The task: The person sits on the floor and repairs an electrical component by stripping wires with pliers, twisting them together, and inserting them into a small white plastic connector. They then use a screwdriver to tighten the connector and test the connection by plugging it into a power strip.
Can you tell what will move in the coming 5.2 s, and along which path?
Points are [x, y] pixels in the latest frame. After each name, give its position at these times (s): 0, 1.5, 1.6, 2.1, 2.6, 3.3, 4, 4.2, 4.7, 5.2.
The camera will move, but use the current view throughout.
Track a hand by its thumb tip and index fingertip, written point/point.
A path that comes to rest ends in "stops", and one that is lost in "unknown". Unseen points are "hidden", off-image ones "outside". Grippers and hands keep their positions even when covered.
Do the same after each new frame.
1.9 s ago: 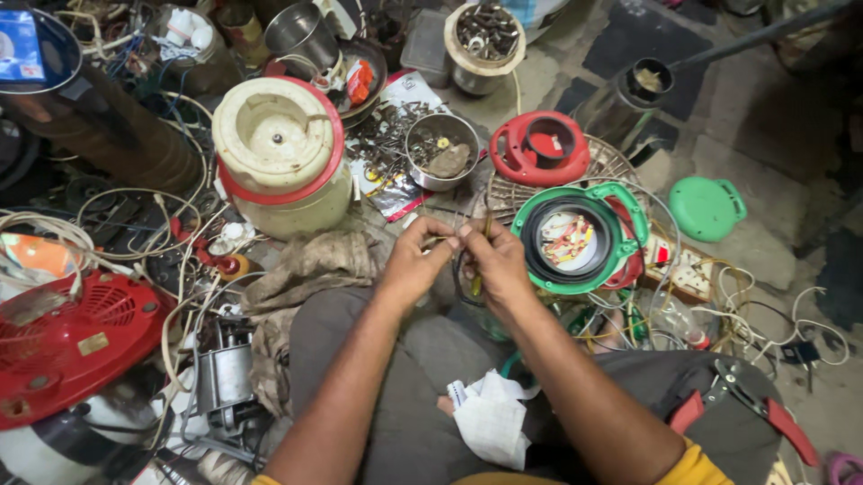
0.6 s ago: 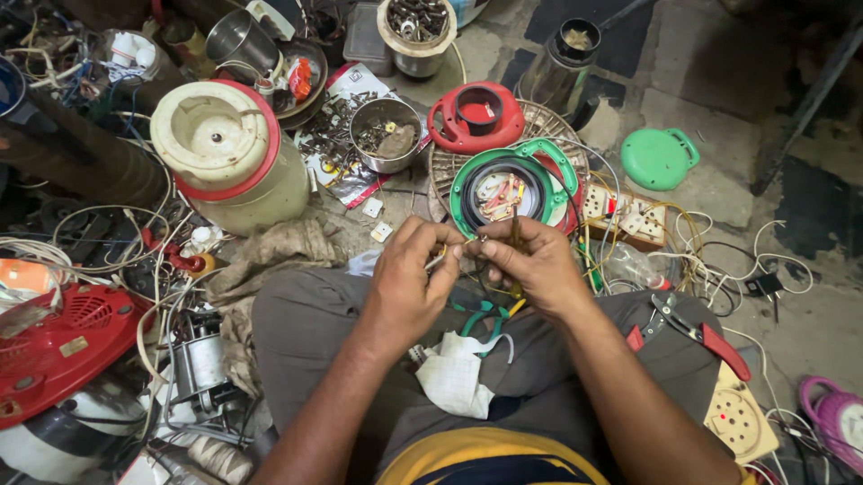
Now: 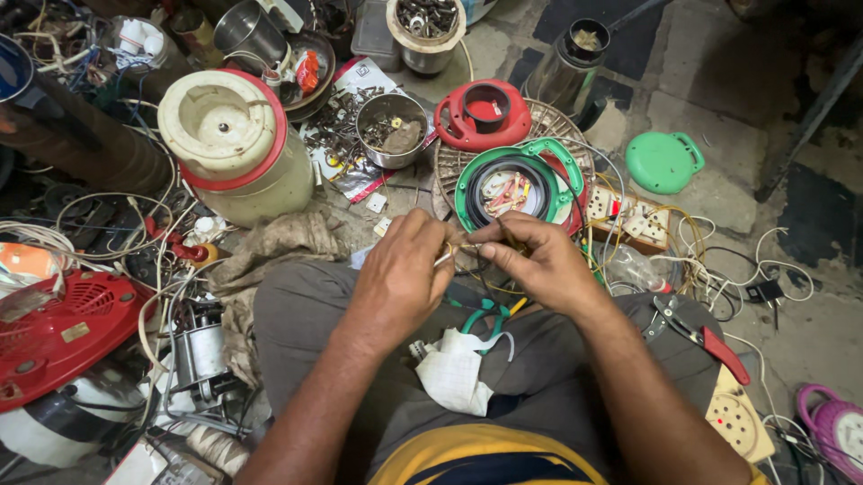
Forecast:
yellow tester screwdriver: [516, 256] [509, 277] [510, 279] [498, 266] [501, 262] hidden hidden hidden hidden hidden
small orange component with thin wires and metal pins: [450, 252] [431, 262] [430, 262] [427, 260] [437, 266] [454, 267] [448, 260] [455, 252] [454, 243] [482, 240]
left hand: [449, 260]/[445, 239] [452, 256]/[457, 242] [451, 255]/[455, 243] [448, 251]/[453, 240] [454, 253]/[462, 241] [467, 254]/[472, 227] [470, 253]/[445, 197] [472, 262]/[450, 201] [457, 274]/[450, 211] [474, 250]/[478, 237]
right hand: [487, 251]/[476, 239] [506, 290]/[497, 261] [504, 292]/[496, 262] [503, 273]/[495, 256] [496, 269]/[502, 255] [484, 246]/[482, 249] [487, 256]/[486, 234] [490, 243]/[488, 236] [492, 249]/[483, 232] [496, 235]/[494, 234]

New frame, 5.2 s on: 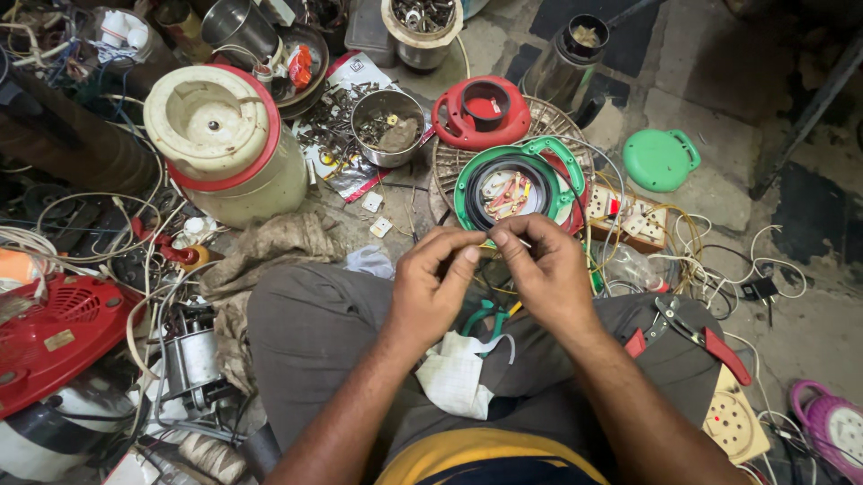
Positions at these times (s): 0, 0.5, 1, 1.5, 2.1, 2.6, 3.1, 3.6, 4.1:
small orange component with thin wires and metal pins: [484, 241] [453, 250] [463, 251] [462, 254] [464, 250] [463, 251] [482, 255] [486, 261] [486, 233]
left hand: [476, 252]/[481, 238] [475, 253]/[473, 243] [474, 258]/[474, 244] [470, 260]/[469, 250] [468, 256]/[471, 244] [470, 254]/[467, 236] [475, 265]/[480, 240] [477, 265]/[480, 257] [481, 235]/[485, 231]
right hand: [499, 236]/[496, 235] [508, 250]/[494, 227] [503, 256]/[501, 228] [501, 256]/[495, 240] [501, 250]/[497, 237] [496, 253]/[495, 242] [497, 256]/[494, 249] [499, 260]/[494, 251] [644, 359]/[658, 337]

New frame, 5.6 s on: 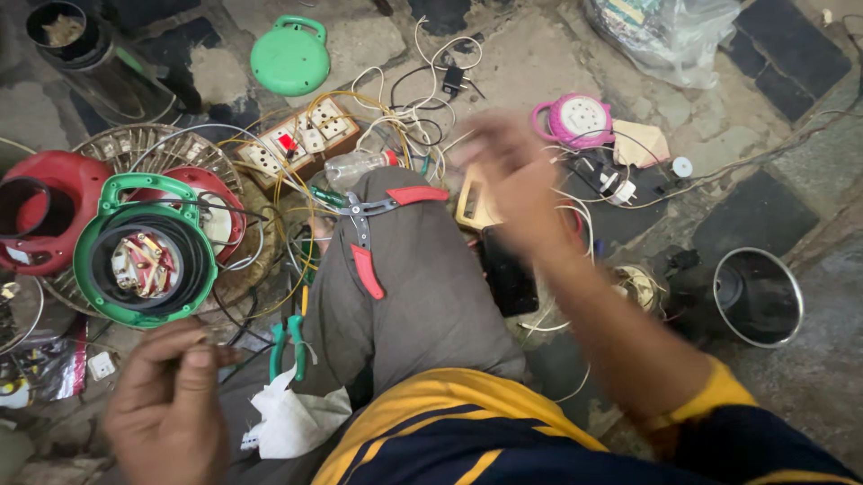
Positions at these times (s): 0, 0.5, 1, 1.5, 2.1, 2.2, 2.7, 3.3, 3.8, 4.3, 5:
yellow tester screwdriver: hidden hidden hidden hidden [262, 303] [245, 308] [232, 315] [225, 320] [241, 319] stops
small orange component with thin wires and metal pins: [205, 344] [233, 351] [190, 394] [243, 329] [161, 322] [156, 326] [164, 327] [162, 334] [167, 334] [166, 337] [177, 332]
black electrical cable: [240, 323] [240, 323] [240, 323] [240, 323] [182, 352] [181, 354] [183, 358] [189, 362] [192, 364] [192, 365] [200, 364]
left hand: [198, 352]/[201, 346] [223, 369]/[208, 358] [231, 369]/[206, 378] [246, 334]/[241, 320] [169, 311]/[182, 296] [169, 313]/[185, 297] [179, 311]/[192, 298] [181, 317]/[195, 303] [186, 320]/[200, 309] [186, 320]/[199, 308] [194, 317]/[202, 304]
right hand: [470, 152]/[468, 124] [250, 357]/[252, 341] [235, 345]/[244, 335] [251, 323]/[256, 321] [273, 315]/[250, 294] [253, 320]/[232, 297] [262, 327]/[214, 311] [266, 326]/[211, 319] [244, 329]/[212, 311] [240, 336]/[209, 316] [242, 313]/[231, 302]

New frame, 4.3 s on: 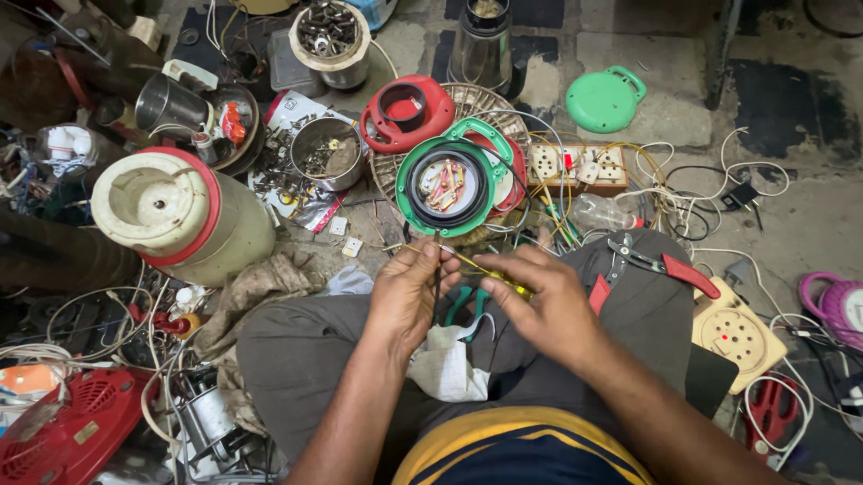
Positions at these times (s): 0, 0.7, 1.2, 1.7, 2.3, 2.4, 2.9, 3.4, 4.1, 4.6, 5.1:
yellow tester screwdriver: [494, 275] [483, 269] [483, 273] [492, 279] [503, 285] [496, 276] [499, 281] [519, 305] [482, 284] [463, 283] [460, 282]
small orange component with thin wires and metal pins: [409, 248] [415, 249] [418, 250] [423, 252] [426, 253] [427, 253] [436, 252] [442, 256] [433, 268] [435, 274] [429, 268]
black electrical cable: [437, 280] [439, 283] [442, 284] [442, 292] [445, 293] [444, 293] [450, 295] [456, 295] [448, 326] [411, 254] [420, 291]
left hand: [428, 246]/[438, 244] [432, 247]/[440, 242] [438, 250]/[445, 247] [442, 252]/[449, 249] [446, 252]/[452, 247] [447, 252]/[454, 246] [453, 254]/[460, 249] [457, 259]/[464, 255] [445, 275]/[450, 271] [395, 255]/[406, 248] [404, 258]/[412, 242]
right hand: [486, 285]/[478, 257] [489, 269]/[481, 257] [486, 280]/[481, 266] [487, 289]/[486, 275] [503, 268]/[494, 276] [495, 283]/[493, 273] [504, 276]/[491, 280] [507, 277]/[489, 288] [458, 280]/[457, 285] [447, 271]/[439, 273] [440, 276]/[432, 269]

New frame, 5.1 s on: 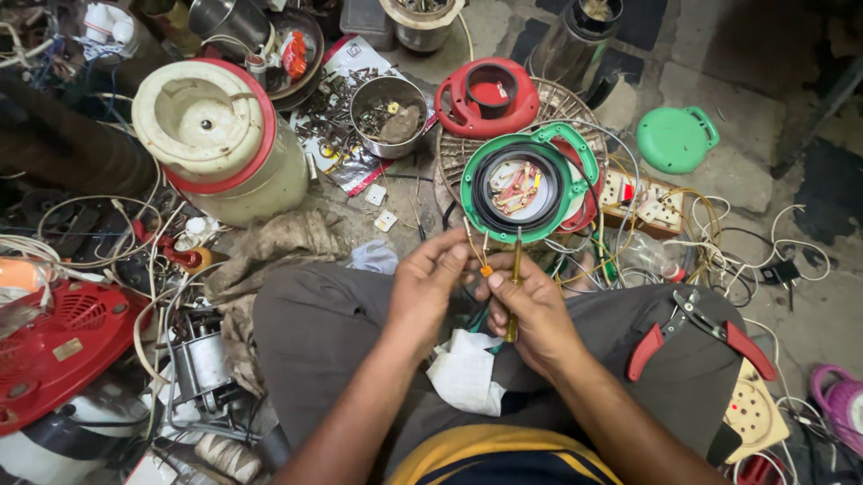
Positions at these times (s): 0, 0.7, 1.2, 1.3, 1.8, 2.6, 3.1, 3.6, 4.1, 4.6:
yellow tester screwdriver: [514, 288] [542, 286] [546, 292] [548, 292] [542, 291] [546, 288] [553, 286] [559, 284] [553, 288] [550, 302]
small orange component with thin wires and metal pins: [484, 265] [495, 273] [494, 274] [494, 273] [487, 280] [488, 286] [505, 279] [502, 274] [500, 268] [487, 279]
black electrical cable: [465, 286] [447, 221] stops
left hand: [462, 248]/[470, 233] [483, 252]/[490, 241] [483, 255]/[488, 243] [483, 255]/[487, 244] [482, 262]/[486, 252] [488, 267]/[490, 257] [506, 270]/[507, 258] [498, 278]/[487, 241] [495, 274]/[489, 269] [490, 261]/[492, 257]
right hand: [495, 277]/[486, 267] [536, 293]/[529, 260] [539, 305]/[534, 271] [539, 306]/[534, 272] [541, 306]/[531, 275] [538, 290]/[540, 265] [518, 267]/[522, 255] [514, 267]/[510, 257] [513, 264]/[510, 259] [528, 254]/[524, 227]

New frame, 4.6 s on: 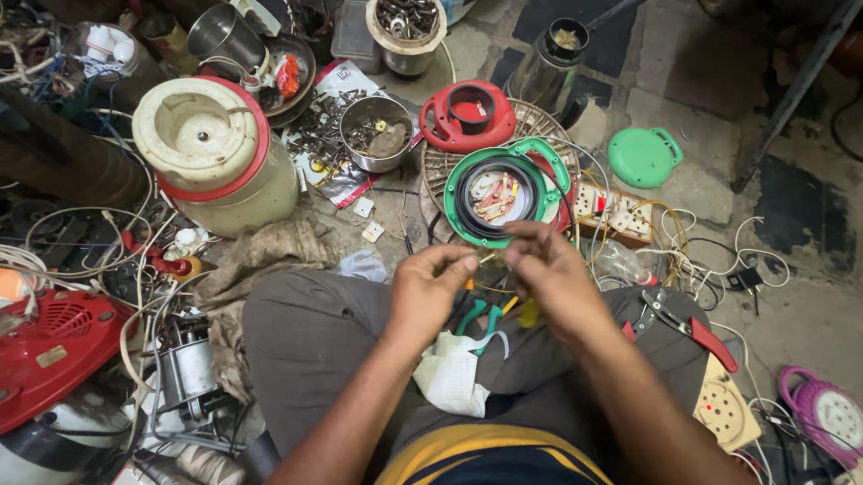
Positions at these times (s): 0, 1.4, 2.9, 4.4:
yellow tester screwdriver: [531, 299] [523, 292] [521, 293] [683, 252]
left hand: [474, 261]/[476, 257] [462, 259]/[472, 261] [482, 268]/[485, 268] [538, 269]/[534, 249]
right hand: [510, 254]/[506, 229] [524, 310]/[513, 271] [532, 299]/[523, 292] [656, 241]/[659, 238]

